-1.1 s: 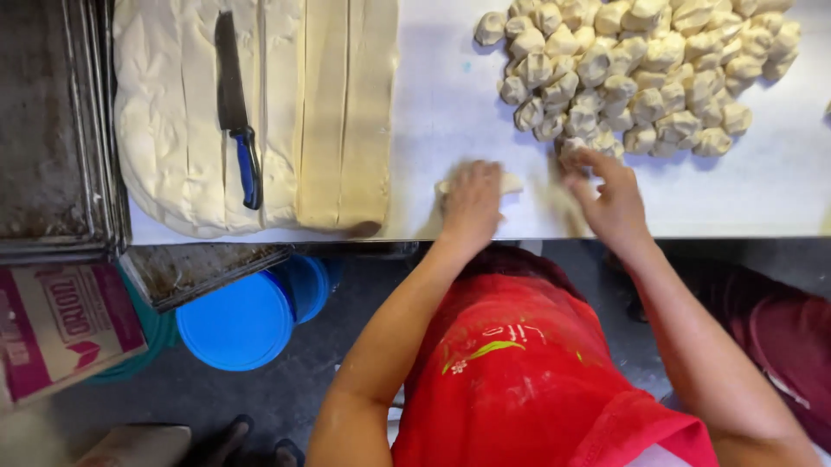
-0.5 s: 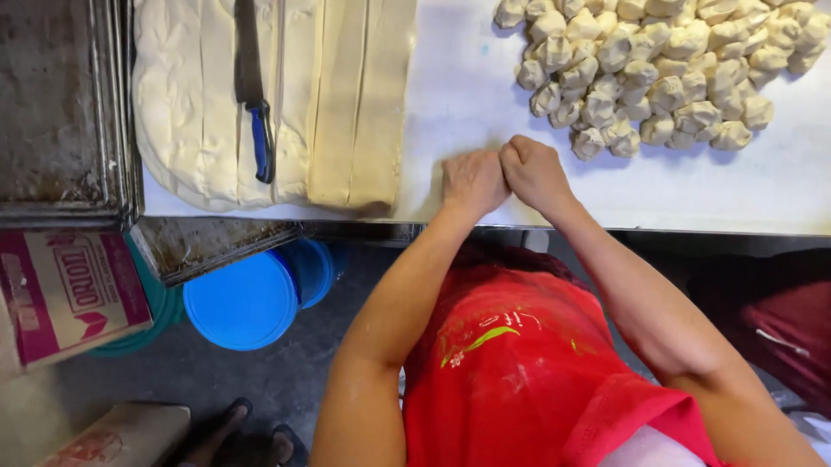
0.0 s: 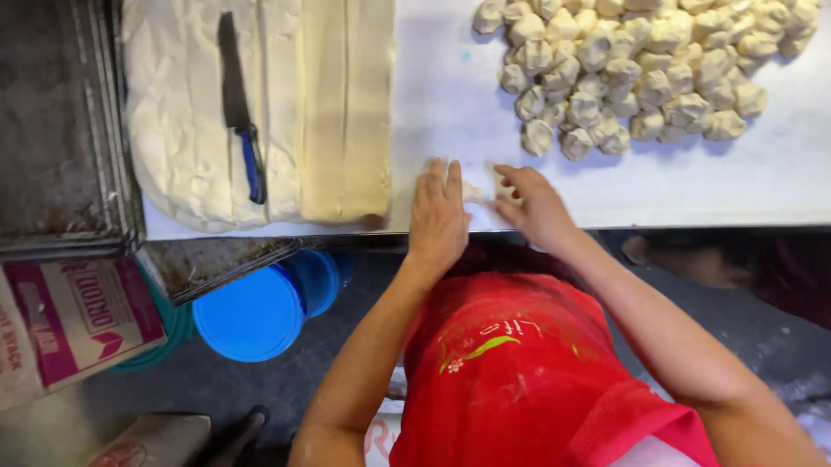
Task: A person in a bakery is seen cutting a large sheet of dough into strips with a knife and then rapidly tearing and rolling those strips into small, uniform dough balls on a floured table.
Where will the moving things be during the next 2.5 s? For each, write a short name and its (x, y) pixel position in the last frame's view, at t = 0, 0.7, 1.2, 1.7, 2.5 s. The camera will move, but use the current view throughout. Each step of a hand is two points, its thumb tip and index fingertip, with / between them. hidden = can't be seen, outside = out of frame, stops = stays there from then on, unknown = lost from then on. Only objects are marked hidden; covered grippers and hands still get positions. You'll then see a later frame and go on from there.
dough strip: (467, 192) (479, 186) (487, 181) (452, 193) (500, 126)
small dough ball: hidden hidden hidden (478, 175) (537, 141)
left hand: (468, 218)/(455, 169) (503, 194)/(492, 180) (477, 201)/(477, 155) (452, 214)/(438, 160) (503, 133)/(490, 109)
right hand: (496, 204)/(501, 166) (496, 159)/(500, 171) (499, 180)/(498, 160) (469, 168)/(464, 175) (533, 164)/(533, 120)

